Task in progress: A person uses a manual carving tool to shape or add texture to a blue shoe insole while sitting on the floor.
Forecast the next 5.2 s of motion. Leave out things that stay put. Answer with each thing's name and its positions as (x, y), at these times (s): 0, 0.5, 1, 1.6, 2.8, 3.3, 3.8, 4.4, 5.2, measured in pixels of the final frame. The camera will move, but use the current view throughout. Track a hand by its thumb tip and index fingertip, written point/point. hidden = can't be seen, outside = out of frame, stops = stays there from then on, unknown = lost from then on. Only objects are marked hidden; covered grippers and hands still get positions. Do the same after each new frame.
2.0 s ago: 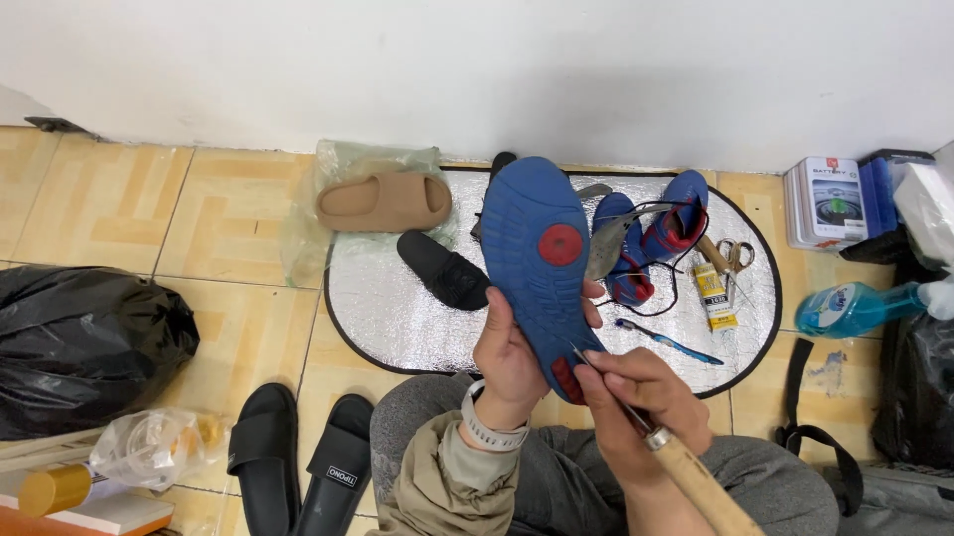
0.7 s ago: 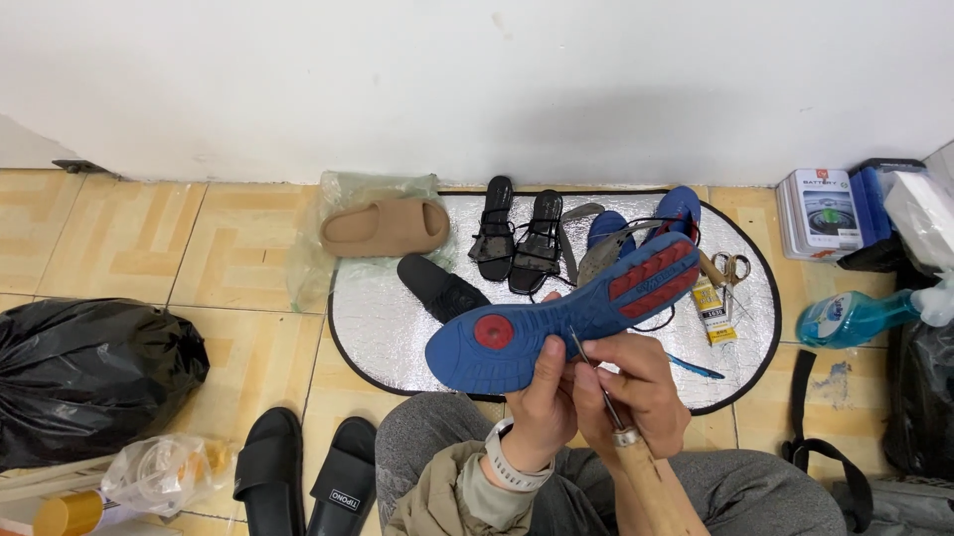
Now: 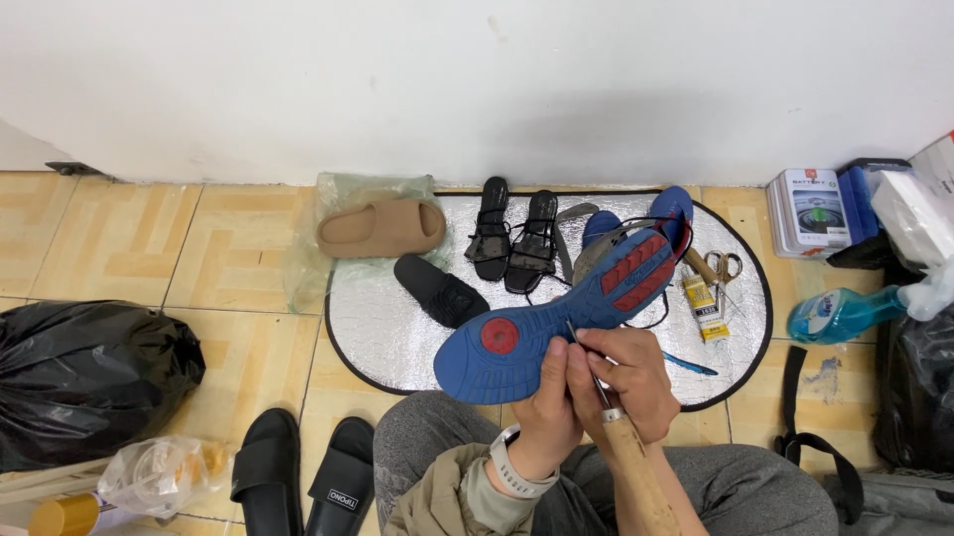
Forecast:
blue shoe sole with red pads: (552, 326) (551, 334) (556, 340) (557, 345) (563, 345) (536, 340) (522, 337) (527, 337) (531, 337)
wooden-handled carving tool: (620, 436) (618, 445) (629, 447) (627, 450) (635, 453) (598, 448) (582, 442) (589, 442) (592, 442)
left hand: (557, 352)/(566, 340) (558, 362)/(569, 358) (566, 366)/(582, 367) (562, 371)/(569, 370) (570, 372)/(576, 362) (554, 376)/(549, 353) (547, 373)/(540, 351) (545, 371)/(546, 353) (549, 369)/(547, 348)
right hand: (571, 349)/(592, 371) (571, 363)/(590, 382) (568, 370)/(587, 390) (569, 375)/(589, 394) (567, 373)/(587, 391) (549, 371)/(564, 385) (538, 369)/(554, 382) (543, 367)/(561, 384) (550, 366)/(568, 382)

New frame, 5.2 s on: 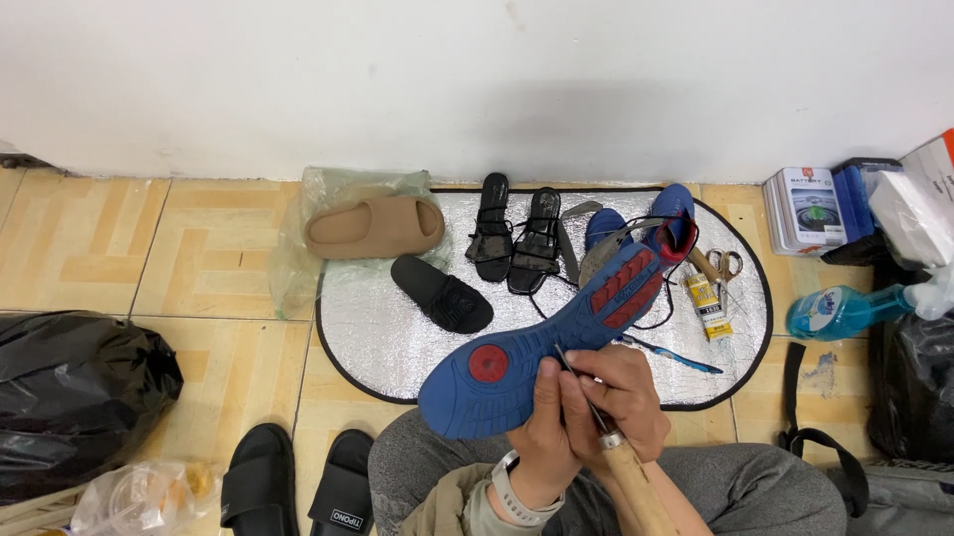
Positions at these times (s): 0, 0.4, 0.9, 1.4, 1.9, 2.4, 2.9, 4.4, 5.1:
blue shoe sole with red pads: (541, 342) (549, 341) (545, 344) (548, 349) (545, 349) (546, 348) (556, 344) (617, 465) (608, 462)
wooden-handled carving tool: (617, 454) (623, 453) (623, 454) (627, 458) (627, 457) (626, 459) (644, 463) (788, 525) outside
left hand: (561, 376)/(558, 354) (564, 377)/(561, 355) (563, 373)/(559, 351) (569, 376)/(562, 350) (567, 375)/(561, 346) (567, 373)/(561, 343) (570, 366)/(563, 334) (568, 400)/(618, 394) (569, 398)/(602, 391)
right hand: (567, 374)/(588, 391) (571, 377)/(592, 395) (571, 376)/(593, 394) (573, 379)/(595, 395) (574, 381)/(593, 393) (577, 376)/(597, 393) (580, 379)/(602, 391) (671, 505)/(674, 503) (679, 512)/(679, 517)

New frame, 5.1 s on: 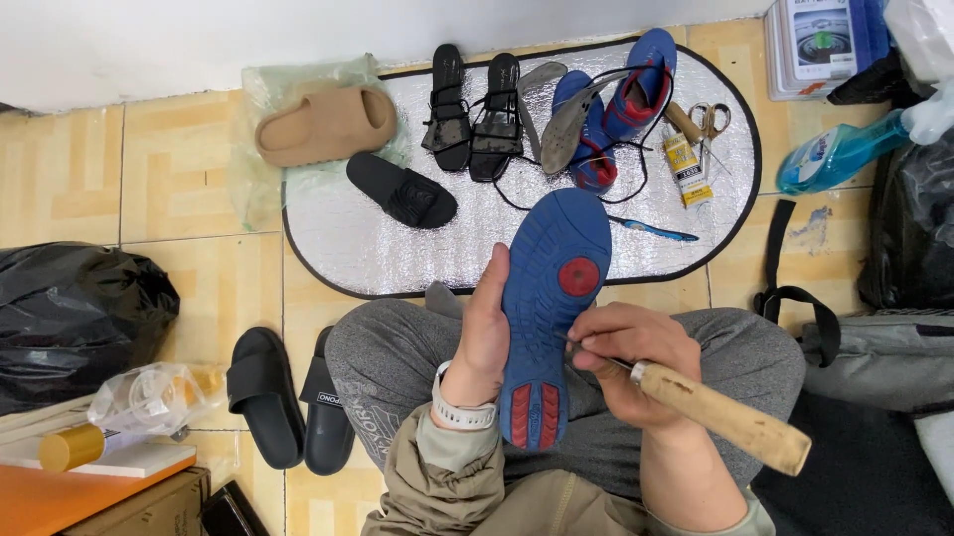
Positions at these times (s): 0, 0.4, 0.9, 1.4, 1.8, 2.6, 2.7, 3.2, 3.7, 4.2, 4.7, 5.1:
blue shoe sole with red pads: (546, 313) (545, 314) (544, 304) (536, 289) (540, 289) (527, 289) (509, 274) (486, 287) (484, 286) (480, 288) stops
wooden-handled carving tool: (687, 399) (681, 398) (682, 346) (658, 385) (660, 398) (661, 386) (659, 392) (596, 409) (594, 411) (578, 414) (576, 415) (600, 408)
left hand: (502, 255)/(541, 246) (495, 240)/(547, 246) (495, 244)/(532, 234) (476, 224)/(550, 239) (495, 217)/(566, 234) (472, 240)/(518, 221) (440, 253)/(505, 215) (411, 313)/(466, 237) (408, 314)/(461, 238) (407, 319)/(463, 243) stops
right hand: (571, 333)/(577, 341) (568, 337)/(578, 337) (565, 305)/(577, 310) (568, 313)/(567, 300) (578, 324)/(578, 320) (552, 333)/(564, 327) (556, 338)/(578, 336) (527, 339)/(558, 353) (528, 338)/(556, 351) (524, 340)/(559, 363) (519, 346)/(552, 362) (531, 336)/(559, 352)

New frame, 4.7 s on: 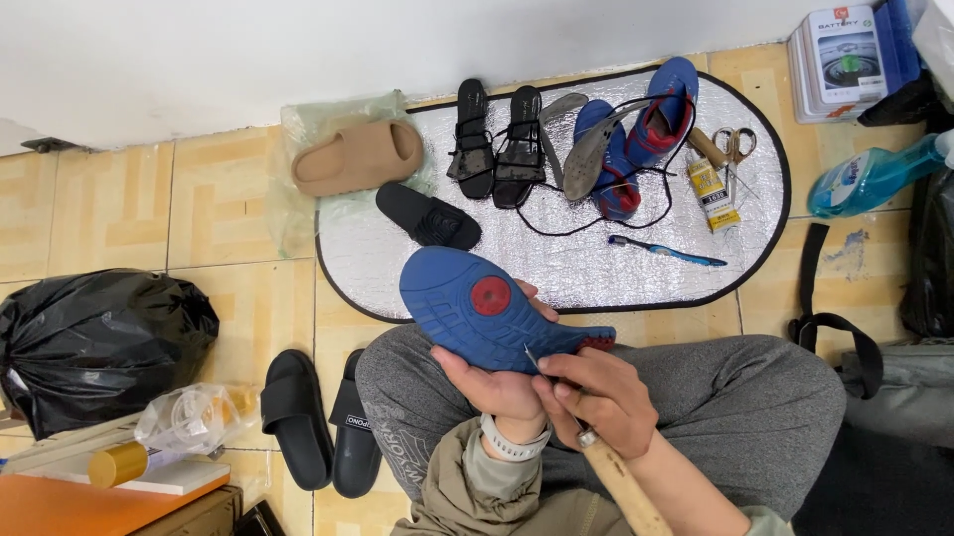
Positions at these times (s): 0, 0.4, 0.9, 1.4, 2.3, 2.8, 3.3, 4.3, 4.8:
blue shoe sole with red pads: (502, 323) (503, 328) (503, 328) (502, 323) (480, 343) (479, 353) (482, 359) (483, 359) (479, 343)
wooden-handled carving tool: (598, 453) (622, 446) (626, 446) (634, 442) (657, 398) (655, 419) (658, 419) (664, 408) (658, 400)
left hand: (433, 350)/(493, 282) (433, 354)/(487, 282) (435, 353)/(482, 281) (430, 342)/(470, 272) (422, 393)/(478, 296) (428, 402)/(480, 304) (422, 400)/(478, 303) (418, 390)/(476, 303) (420, 381)/(479, 295)
right hand: (541, 380)/(573, 398) (553, 371)/(580, 388) (557, 372)/(584, 386) (576, 363)/(604, 375) (557, 358)/(581, 350) (555, 373)/(576, 365) (554, 369)/(577, 361) (562, 364)/(588, 358) (561, 363)/(585, 357)

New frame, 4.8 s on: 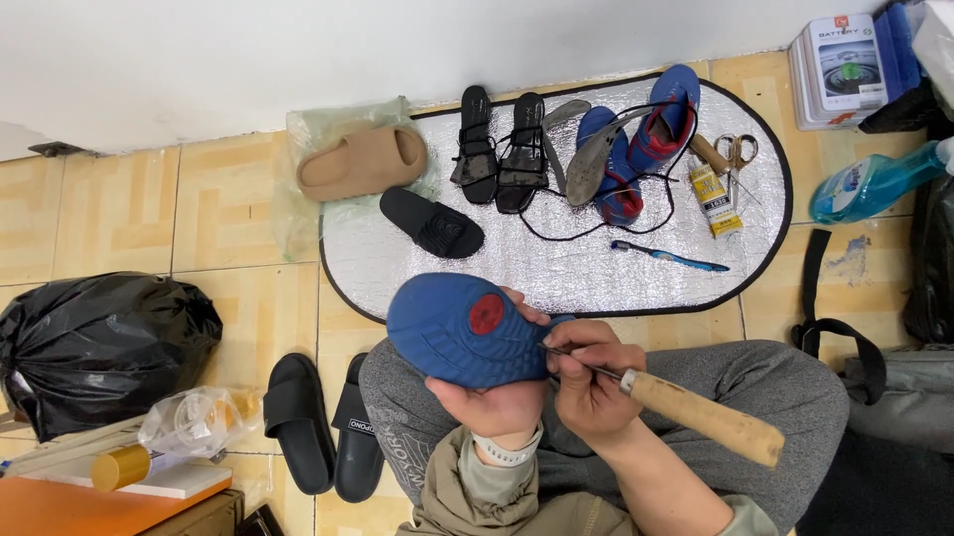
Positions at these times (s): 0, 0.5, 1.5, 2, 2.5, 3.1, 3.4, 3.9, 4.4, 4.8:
blue shoe sole with red pads: (484, 341) (514, 328) (524, 334) (528, 335) (502, 346) (506, 356) (505, 362) (512, 354) stops
wooden-handled carving tool: (663, 399) (704, 347) (685, 359) (693, 361) (696, 432) (684, 441) (674, 462) (680, 412) (648, 465) (650, 465)
left hand: (426, 377)/(484, 294) (427, 300)/(520, 274) (454, 288)/(500, 269) (453, 296)/(514, 271) (446, 390)/(505, 296) (463, 409)/(513, 310) (476, 415)/(541, 322) (487, 418)/(536, 316) (470, 417)/(517, 317) (468, 412)/(511, 312)
right hand: (566, 362)/(590, 355) (596, 343)/(606, 343) (568, 355)/(578, 356) (575, 349)/(585, 350) (585, 385)/(611, 379) (572, 386)/(606, 379) (566, 388)/(599, 390) (569, 376)/(595, 374) (557, 391)/(582, 394) (558, 391)/(584, 396)

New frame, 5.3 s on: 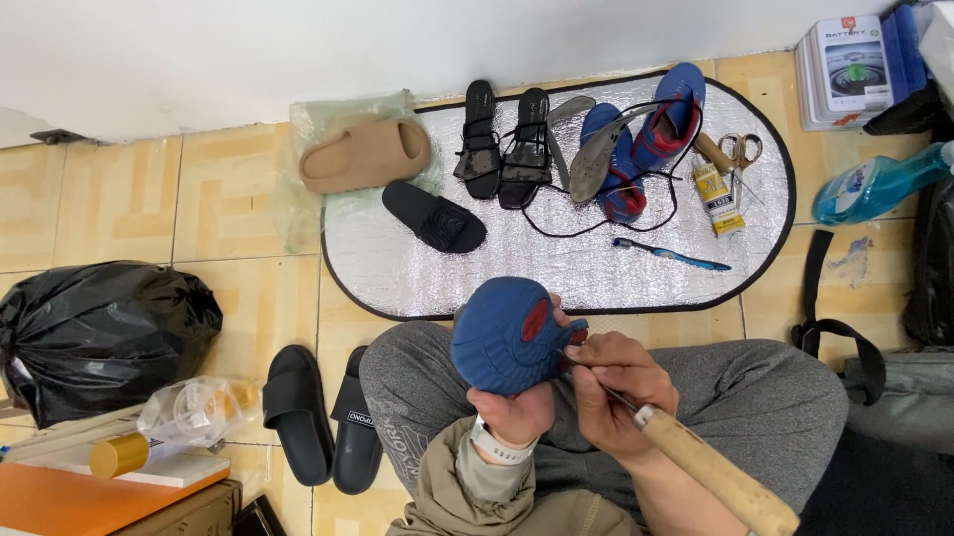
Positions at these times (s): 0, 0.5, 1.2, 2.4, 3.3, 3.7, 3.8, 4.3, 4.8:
blue shoe sole with red pads: (514, 341) (513, 337) (509, 314) (513, 314) (510, 313) (536, 320) (538, 322) (534, 323) (549, 334)
wooden-handled carving tool: (677, 442) (674, 445) (607, 459) (613, 456) (648, 447) (711, 386) (705, 384) (670, 428) (685, 423)
left hand: (472, 396)/(515, 298) (472, 388)/(515, 293) (450, 336)/(520, 272) (453, 333)/(520, 270) (444, 324)/(513, 263) (471, 258)/(553, 265) (480, 263)/(551, 264) (473, 269)/(542, 257) (493, 282)/(549, 269)
right hand: (578, 375)/(603, 379) (574, 375)/(602, 380) (554, 377)/(577, 397) (560, 376)/(583, 396) (591, 361)/(615, 376) (594, 346)/(608, 350) (583, 340)/(600, 344) (563, 368)/(582, 374) (579, 367)/(605, 375)

